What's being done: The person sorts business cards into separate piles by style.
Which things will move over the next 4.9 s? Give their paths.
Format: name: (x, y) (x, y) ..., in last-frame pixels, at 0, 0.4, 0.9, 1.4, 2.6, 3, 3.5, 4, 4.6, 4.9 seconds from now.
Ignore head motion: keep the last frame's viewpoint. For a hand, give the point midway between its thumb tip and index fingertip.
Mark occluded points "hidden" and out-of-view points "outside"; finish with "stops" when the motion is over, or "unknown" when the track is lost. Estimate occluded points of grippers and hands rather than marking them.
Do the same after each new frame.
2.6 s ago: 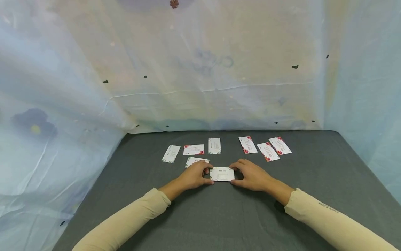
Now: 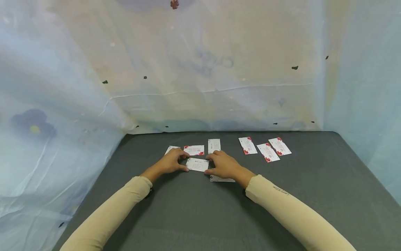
white business card with green leaf pattern: (197, 165) (197, 164) (197, 166) (197, 165) (198, 162) (198, 162) (199, 162) (203, 163) (211, 165) (215, 167)
left hand: (187, 164) (189, 164) (188, 166) (189, 165) (190, 161) (190, 162) (191, 162) (195, 163) (202, 165) (205, 168)
right hand: (203, 166) (203, 167) (203, 168) (203, 168) (203, 164) (202, 165) (203, 164) (208, 165) (216, 168) (220, 170)

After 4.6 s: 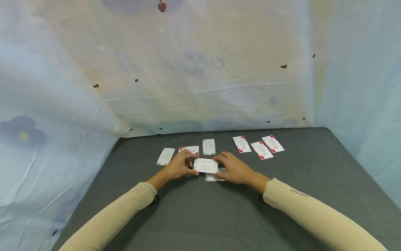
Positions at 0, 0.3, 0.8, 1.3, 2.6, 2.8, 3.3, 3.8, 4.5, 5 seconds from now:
white business card with green leaf pattern: (206, 165) (209, 167) (215, 169) (218, 172) stops
left hand: (196, 166) (200, 168) (205, 171) (207, 174) (206, 176) (206, 176) (206, 176) (206, 176) (206, 176) (205, 170)
right hand: (211, 168) (214, 170) (219, 172) (223, 174) (222, 175) (223, 175) (223, 176) (223, 175) (223, 175) (223, 169)

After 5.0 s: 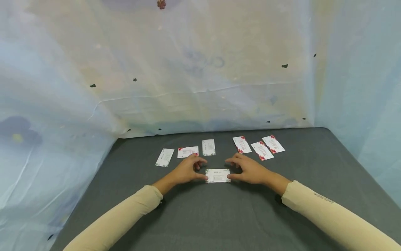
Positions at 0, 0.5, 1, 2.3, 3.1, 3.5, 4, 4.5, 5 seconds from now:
white business card with green leaf pattern: (209, 147) (209, 147) (210, 147) (211, 146) (212, 144) (213, 145) (214, 146) (216, 154) (218, 163)
left hand: (205, 171) (199, 148) (205, 148) (207, 143) (207, 142) (207, 143) (207, 145) (208, 154) (209, 165)
right hand: (224, 170) (215, 158) (218, 155) (214, 152) (214, 148) (215, 148) (217, 149) (219, 155) (222, 164)

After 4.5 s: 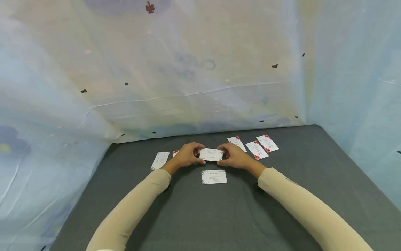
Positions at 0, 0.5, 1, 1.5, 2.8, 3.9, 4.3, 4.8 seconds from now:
white business card with green leaf pattern: (211, 155) (213, 165) (214, 173) stops
left hand: (203, 156) (204, 166) (204, 176) (204, 179) (203, 180) (203, 179) (202, 179) (179, 164)
right hand: (214, 156) (217, 165) (217, 176) (218, 176) (217, 178) (218, 178) (218, 174) (200, 158)

